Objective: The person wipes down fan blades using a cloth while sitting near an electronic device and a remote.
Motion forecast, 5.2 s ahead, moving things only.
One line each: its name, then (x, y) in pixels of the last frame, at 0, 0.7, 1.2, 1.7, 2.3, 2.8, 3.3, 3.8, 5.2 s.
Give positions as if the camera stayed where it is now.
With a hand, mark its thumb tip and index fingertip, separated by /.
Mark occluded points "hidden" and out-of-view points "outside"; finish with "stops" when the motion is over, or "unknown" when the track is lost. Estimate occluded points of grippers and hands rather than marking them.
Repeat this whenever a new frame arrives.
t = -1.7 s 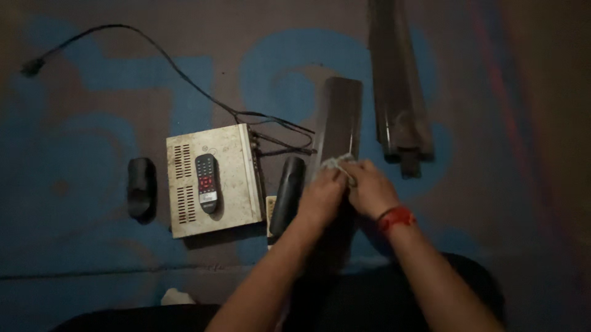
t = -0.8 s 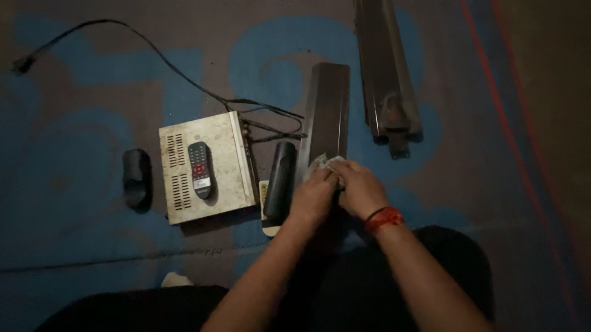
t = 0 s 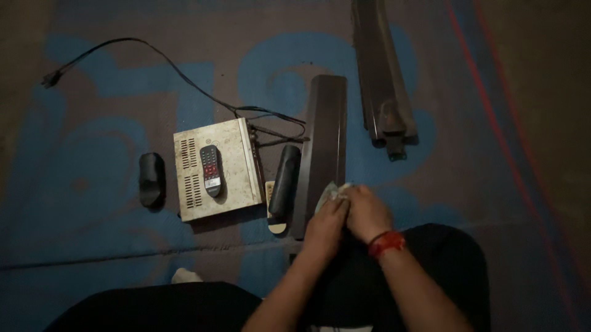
small patterned cloth: (332, 193) (326, 201) (328, 143) (309, 219) (320, 168) (334, 202) (338, 213) (331, 209) (322, 173)
dark brown fan blade: (323, 166) (319, 149) (321, 140) (318, 169) (323, 143) (332, 156) stops
left hand: (339, 221)/(347, 200) (335, 225)/(340, 209) (325, 157)/(328, 151) (313, 243)/(318, 228) (326, 185)/(328, 181) (339, 223)/(342, 201) (328, 230)/(338, 216) (328, 240)/(333, 225) (323, 190)/(328, 184)
right hand: (351, 211)/(344, 196) (347, 224)/(337, 203) (339, 153)/(328, 143) (331, 238)/(316, 219) (338, 184)/(328, 172) (346, 222)/(341, 206) (346, 228)/(339, 214) (339, 224)/(330, 208) (343, 195)/(332, 181)

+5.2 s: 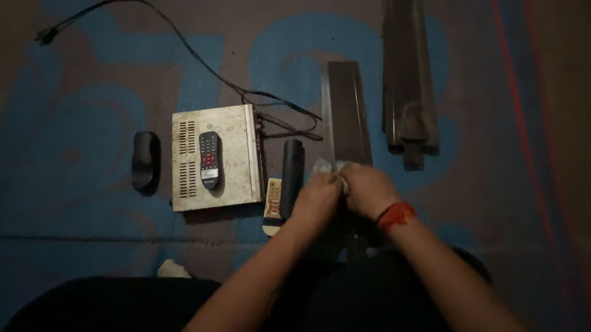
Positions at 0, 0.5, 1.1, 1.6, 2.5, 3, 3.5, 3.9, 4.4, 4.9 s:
small patterned cloth: (332, 172) (346, 194) (344, 182) (349, 124) (365, 135) (355, 142) (362, 203) (361, 227) (372, 146) (352, 135)
left hand: (331, 190)/(337, 184) (334, 213)/(345, 197) (347, 204)/(353, 195) (339, 138)/(347, 125) (337, 141)/(346, 126) (335, 147)/(338, 143) (344, 214)/(348, 212) (342, 242)/(351, 235) (349, 161)/(353, 147) (332, 135)/(335, 130)
right hand: (352, 198)/(342, 181) (356, 212)/(349, 195) (363, 196)/(354, 188) (363, 146)/(350, 121) (383, 147)/(366, 123) (367, 156)/(352, 136) (373, 213)/(365, 205) (371, 233)/(378, 232) (388, 155)/(373, 137) (364, 144)/(357, 128)

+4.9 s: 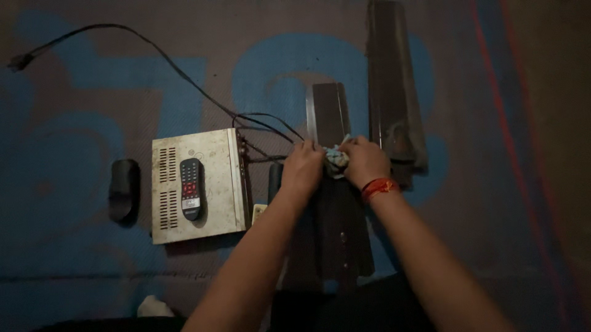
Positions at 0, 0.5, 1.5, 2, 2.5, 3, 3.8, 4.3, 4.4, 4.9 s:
small patterned cloth: (336, 159) (344, 208) (334, 80) (339, 96) (342, 147) (345, 190) (356, 208) (337, 93) (334, 85) (333, 100)
left hand: (315, 160)/(318, 154) (321, 208)/(321, 208) (317, 84)/(321, 78) (320, 101)/(322, 99) (321, 145)/(323, 143) (323, 192)/(323, 193) (322, 211)/(325, 205) (314, 99)/(314, 94) (319, 87)/(319, 80) (325, 105)/(326, 96)
right hand: (349, 168)/(341, 151) (360, 216)/(348, 198) (350, 79)/(340, 64) (350, 99)/(345, 88) (353, 150)/(347, 140) (362, 192)/(358, 184) (375, 223)/(373, 210) (354, 103)/(345, 85) (348, 87)/(336, 72) (336, 102)/(337, 98)

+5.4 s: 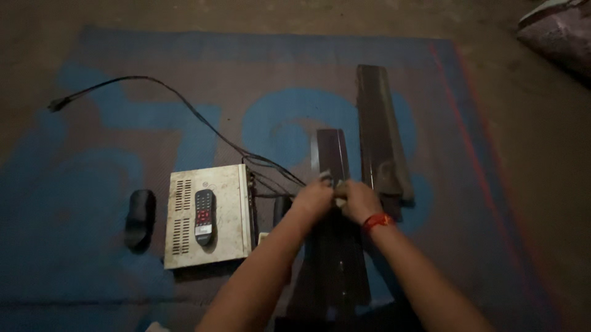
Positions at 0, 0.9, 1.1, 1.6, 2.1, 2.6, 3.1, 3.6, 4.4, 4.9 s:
small patterned cloth: (335, 189) (351, 196) (342, 138) (331, 133) (336, 178) (329, 238) (359, 232) (329, 125) (332, 176) (332, 239)
left hand: (327, 197)/(329, 194) (325, 206)/(335, 190) (325, 143)/(333, 133) (323, 133)/(323, 131) (332, 182)/(335, 175) (332, 264)/(334, 249) (340, 242)/(351, 229) (332, 140)/(331, 132) (339, 187)/(337, 187) (341, 259)/(337, 261)
right hand: (345, 203)/(334, 195) (360, 207)/(358, 190) (352, 146)/(347, 130) (343, 139)/(333, 127) (345, 185)/(339, 174) (348, 251)/(345, 241) (368, 239)/(359, 225) (354, 138)/(342, 126) (355, 190)/(347, 177) (355, 248)/(357, 244)

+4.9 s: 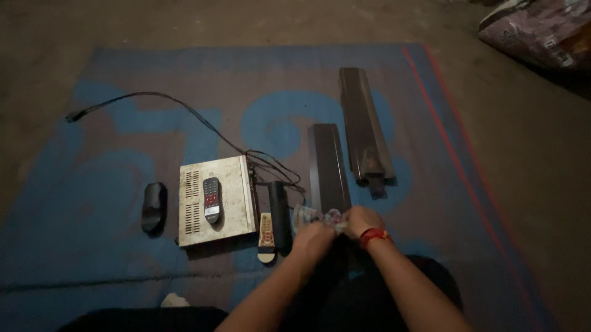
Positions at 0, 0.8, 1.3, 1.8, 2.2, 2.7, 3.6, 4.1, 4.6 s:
small patterned cloth: (321, 219) (326, 253) (340, 217) (330, 179) (338, 227) (346, 266) (346, 254) (341, 235) (327, 187)
left hand: (330, 235)/(327, 238) (331, 267)/(330, 266) (319, 232)/(320, 220) (317, 186)/(318, 176) (324, 237)/(329, 231) (332, 278)/(339, 261) (323, 255)/(328, 242) (325, 263)/(325, 238) (336, 211)/(325, 185)
right hand: (341, 224)/(344, 222) (344, 264)/(346, 263) (346, 226)/(341, 210) (336, 190)/(339, 179) (347, 237)/(348, 232) (351, 271)/(358, 274) (357, 257)/(361, 254) (355, 246)/(351, 235) (342, 203)/(336, 186)

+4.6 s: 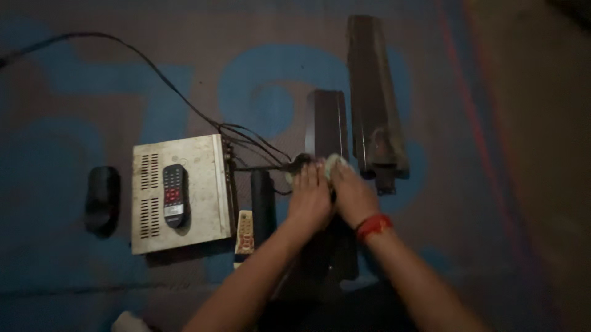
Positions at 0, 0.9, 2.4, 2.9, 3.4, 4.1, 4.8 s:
small patterned cloth: (321, 169) (317, 98) (326, 107) (325, 90) (327, 150) (328, 217) (339, 245)
left hand: (331, 200)/(320, 166) (327, 125)/(319, 110) (323, 121)/(329, 106) (329, 119)/(329, 91) (327, 173)/(329, 148) (328, 248)/(328, 219) (324, 264)/(319, 262)
right hand: (339, 192)/(334, 168) (339, 109)/(337, 100) (349, 130)/(339, 112) (345, 111)/(341, 97) (345, 172)/(341, 164) (350, 240)/(340, 220) (357, 255)/(337, 243)

